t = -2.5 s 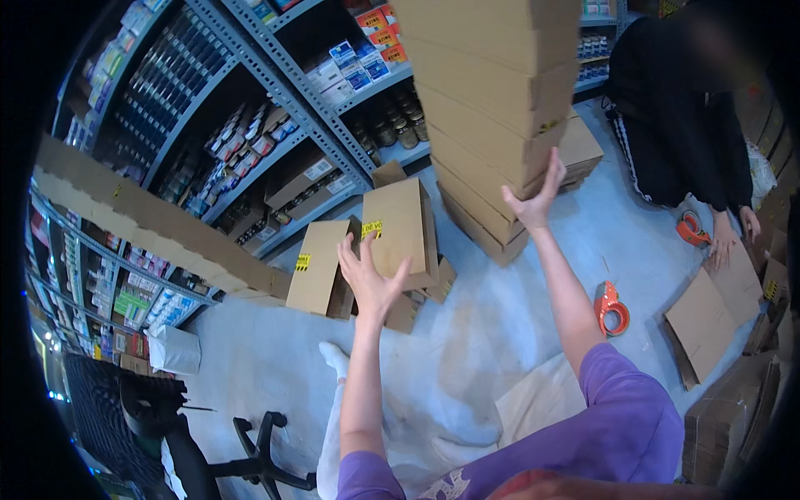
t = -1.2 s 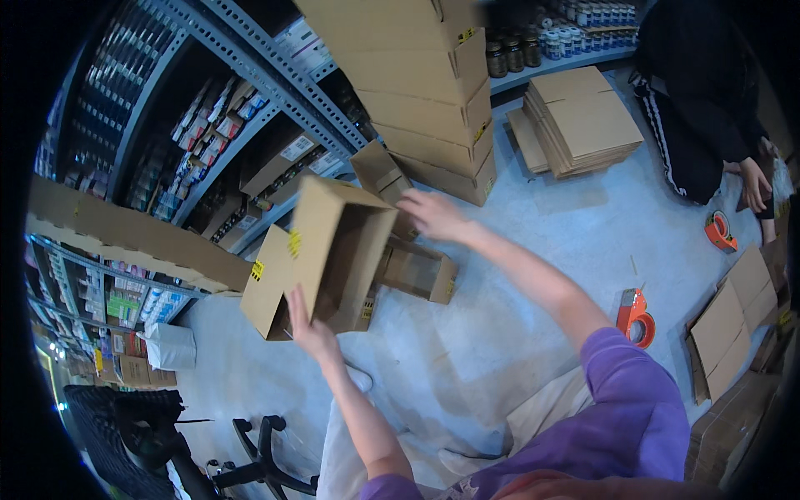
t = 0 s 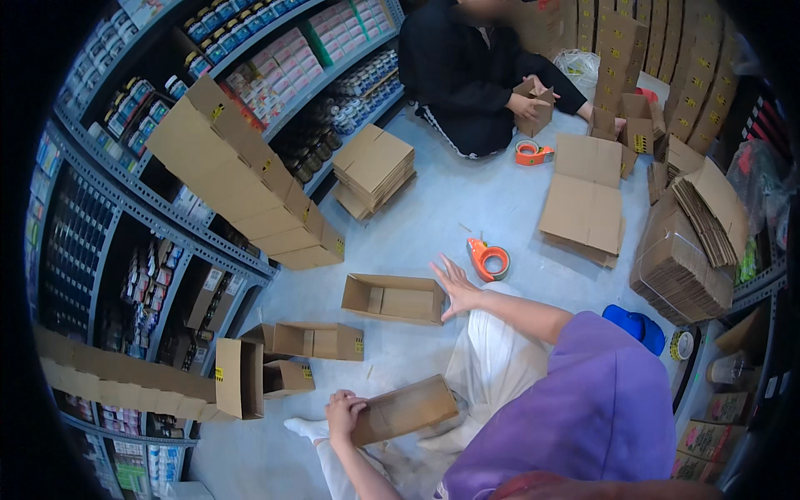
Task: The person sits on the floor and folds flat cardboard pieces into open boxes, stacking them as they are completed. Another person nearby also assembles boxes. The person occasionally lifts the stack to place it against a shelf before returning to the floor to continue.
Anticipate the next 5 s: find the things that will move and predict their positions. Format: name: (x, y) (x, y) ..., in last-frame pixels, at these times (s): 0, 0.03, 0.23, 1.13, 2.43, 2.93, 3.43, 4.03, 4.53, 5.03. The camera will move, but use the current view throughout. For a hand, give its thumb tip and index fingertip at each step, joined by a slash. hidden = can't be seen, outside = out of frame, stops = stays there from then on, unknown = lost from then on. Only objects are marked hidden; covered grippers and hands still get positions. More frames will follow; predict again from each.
open cardboard box with yellow tape: (402, 410) (403, 410) (399, 400) (399, 400) (401, 415) (417, 409) (407, 412) (374, 446) stops
open cardboard box with yellow tape: (392, 299) (392, 300) (386, 289) (367, 371) (363, 383) (390, 383) (399, 377) (398, 374) (401, 377) (379, 403)
left hand: (362, 406)/(361, 398) (361, 406)/(360, 397) (352, 398)/(326, 387) (363, 398)/(352, 384) (377, 391)/(356, 376) (375, 384)/(371, 375) (367, 383)/(377, 383) (352, 351)/(336, 339) (356, 355)/(357, 344) (336, 389)/(319, 366)
right hand: (443, 316)/(431, 267) (441, 316)/(429, 263) (428, 314)/(433, 255) (429, 317)/(422, 306) (439, 381)/(436, 344) (468, 374)/(445, 335) (477, 368)/(452, 328) (472, 374)/(446, 332) (468, 380)/(448, 351) (385, 349)/(377, 294)

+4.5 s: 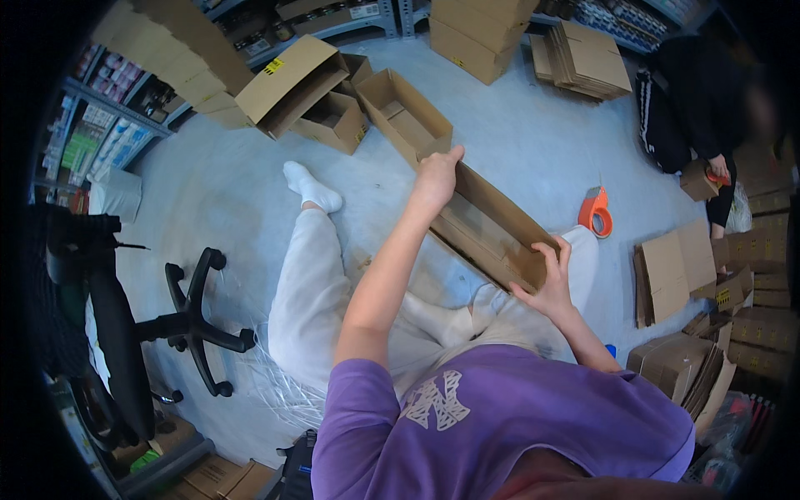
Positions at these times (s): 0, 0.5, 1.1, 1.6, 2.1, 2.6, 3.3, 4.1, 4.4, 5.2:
open cardboard box with yellow tape: (490, 229) (441, 233) (423, 236) (443, 265) (437, 261) (451, 264) (419, 192) stops
open cardboard box with yellow tape: (404, 116) (404, 116) (460, 93) (443, 175) (458, 213) (488, 228) (498, 219) (499, 217) (474, 169) (492, 241)
open cardboard box with yellow tape: (291, 85) (291, 85) (291, 85) (291, 85) (291, 85) (291, 85) (291, 85) (291, 85) (288, 73) (490, 128)
left hand: (443, 168)/(454, 159) (386, 179)/(394, 143) (346, 214)/(356, 197) (386, 210)/(384, 170) (396, 203)/(396, 183) (402, 202)/(414, 184) (401, 144)/(397, 120) (444, 153)/(440, 136) (311, 92)/(279, 72) (325, 41)/(326, 26)
right hand: (515, 286)/(534, 248) (476, 188)/(516, 141) (521, 125)/(530, 116) (496, 231)/(546, 192) (499, 282)/(544, 234) (541, 303)/(587, 249) (533, 300)/(578, 243) (524, 296)/(564, 254) (501, 253)/(548, 204) (749, 220)/(696, 84)

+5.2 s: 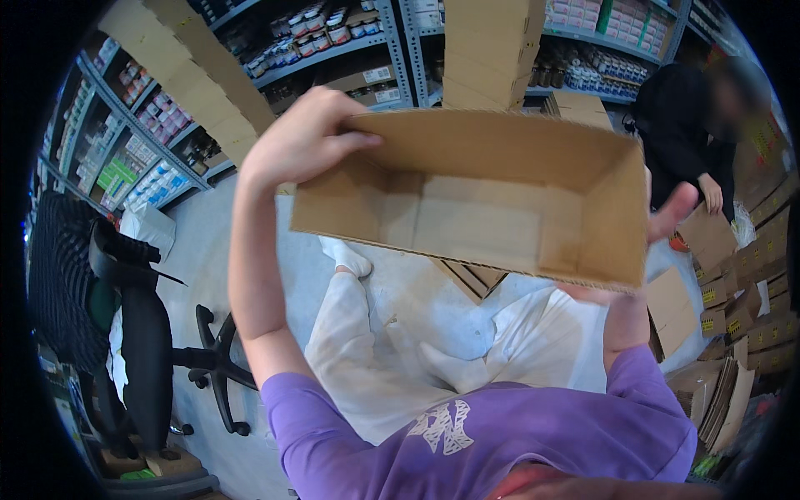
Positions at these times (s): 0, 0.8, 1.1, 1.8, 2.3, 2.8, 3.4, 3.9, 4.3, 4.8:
open cardboard box with yellow tape: (488, 275) (438, 221) (428, 233) (427, 231) (434, 229) (437, 226) (450, 230) stops
open cardboard box with yellow tape: (472, 197) (487, 144) (472, 176) (483, 198) (479, 189) (474, 183) (472, 192) (481, 205) (469, 191) (469, 191)
open cardboard box with yellow tape: (355, 198) (355, 198) (355, 198) (355, 198) (355, 198) (355, 198) (355, 198) (355, 198) (330, 191) (311, 133)
left hand: (375, 142)/(374, 130) (510, 280)/(510, 262) (509, 285)/(505, 270) (514, 287)/(494, 268) (517, 284)/(509, 277) (514, 286)/(504, 281) (429, 126)/(439, 103) (421, 129)/(431, 115) (360, 209)/(347, 186) (282, 130)/(275, 136)
right hand: (667, 212)/(629, 129) (529, 185)/(562, 169) (517, 220)/(552, 174) (541, 238)/(556, 171) (518, 202)/(553, 162) (508, 213)/(548, 182) (494, 248)/(535, 209) (496, 266)/(539, 235) (532, 293)/(612, 252) (541, 265)/(566, 202)

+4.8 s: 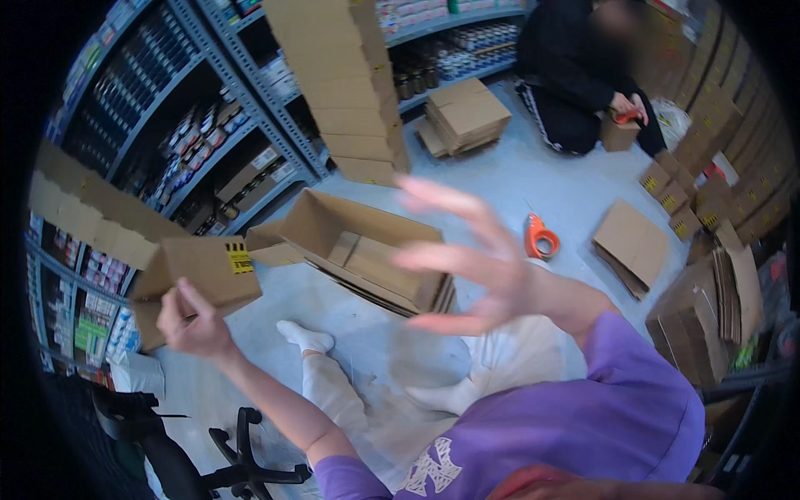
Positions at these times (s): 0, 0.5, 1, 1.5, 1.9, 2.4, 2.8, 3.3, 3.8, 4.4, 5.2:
open cardboard box with yellow tape: (365, 247) (365, 247) (356, 242) (352, 259) (329, 257) (315, 266) (311, 270) (338, 282) stops
open cardboard box with yellow tape: (194, 285) (527, 42) (338, 154) (309, 193) (292, 212) (296, 217) (283, 214) (277, 241) (298, 218) (311, 213) (242, 262)
open cardboard box with yellow tape: (269, 244) (269, 244) (269, 244) (269, 244) (269, 244) (269, 244) (269, 244) (269, 244) (269, 244) (269, 244) (87, 271)
left hand: (180, 281)/(178, 287) (418, 365)/(329, 306) (444, 263)/(425, 260) (445, 264)/(428, 263) (421, 267)/(408, 263) (409, 271)/(400, 275) (415, 276)/(407, 279) (267, 274)/(233, 259) (236, 189)/(246, 175) (226, 171)/(224, 154) (113, 228)/(101, 217)
right hand: (414, 321)/(396, 263) (478, 115)/outside (414, 126)/(439, 57) (389, 178)/(402, 81) (350, 232)/(380, 133) (361, 254)/(407, 147) (335, 266)/(376, 155) (354, 274)/(396, 139) (335, 269)/(332, 209) (354, 275)/(357, 198) (309, 192)/(264, 83)

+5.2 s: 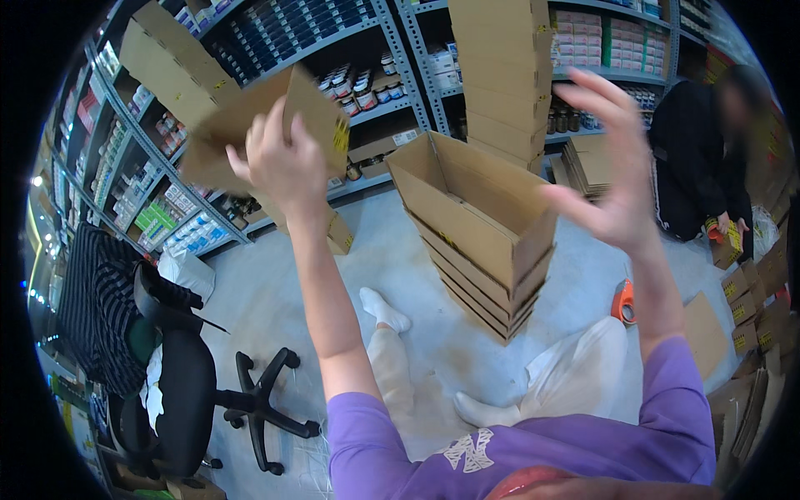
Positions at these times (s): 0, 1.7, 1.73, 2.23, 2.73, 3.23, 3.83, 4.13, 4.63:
open cardboard box with yellow tape: (472, 206) (512, 211) (514, 207) (490, 213) (503, 213) stops
open cardboard box with yellow tape: (265, 135) (496, 107) (496, 102) (506, 121) (501, 122) (501, 127) (524, 147) stops
left hand: (297, 118)/(287, 102) (554, 206)/(542, 211) (555, 205)/(544, 210) (555, 205)/(553, 199) (428, 35)/(424, 32) (430, 75)/(434, 97) (408, 82)/(408, 58) (599, 492)/(643, 427) (560, 461)/(585, 465)
right hand: (548, 182)/(568, 91) (531, 101)/(548, 15) (525, 102)/(545, 18) (519, 145)/(587, 68) (529, 149)/(569, 48) (536, 164)/(558, 111) (552, 198)/(596, 120) unknown

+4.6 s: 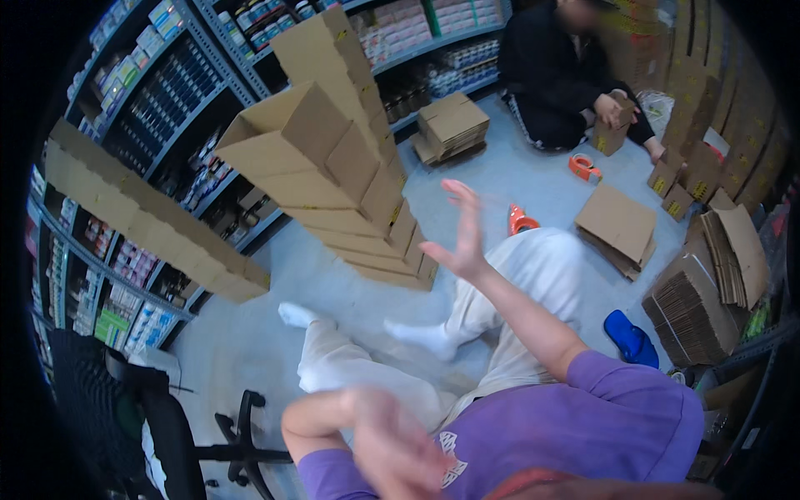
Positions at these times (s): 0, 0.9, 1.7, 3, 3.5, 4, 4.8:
open cardboard box with yellow tape: (392, 279) (368, 243) outside (385, 19) (393, 54) (415, 61) (348, 38)
open cardboard box with yellow tape: (382, 265) (357, 220) hidden hidden outside (414, 11) (342, 20)
open cardboard box with yellow tape: (369, 246) (345, 199) hidden hidden hidden hidden hidden
open cardboard box with yellow tape: (352, 221) (333, 169) hidden hidden hidden hidden hidden
open cardboard box with yellow tape: (328, 187) (316, 132) hidden hidden hidden hidden hidden
open cardboard box with yellow tape: (285, 137) (295, 76) hidden hidden hidden hidden hidden
left hand: (419, 359)/(415, 343) (295, 221)/(303, 213) (304, 36)/(302, 25) (318, 40)/(311, 42) (317, 44)/(309, 40) (303, 38)/(292, 33) (291, 35)/(293, 23)
right hand: (431, 259)/(451, 227) (381, 210)/(397, 170) outside outside outside outside (366, 1)/outside

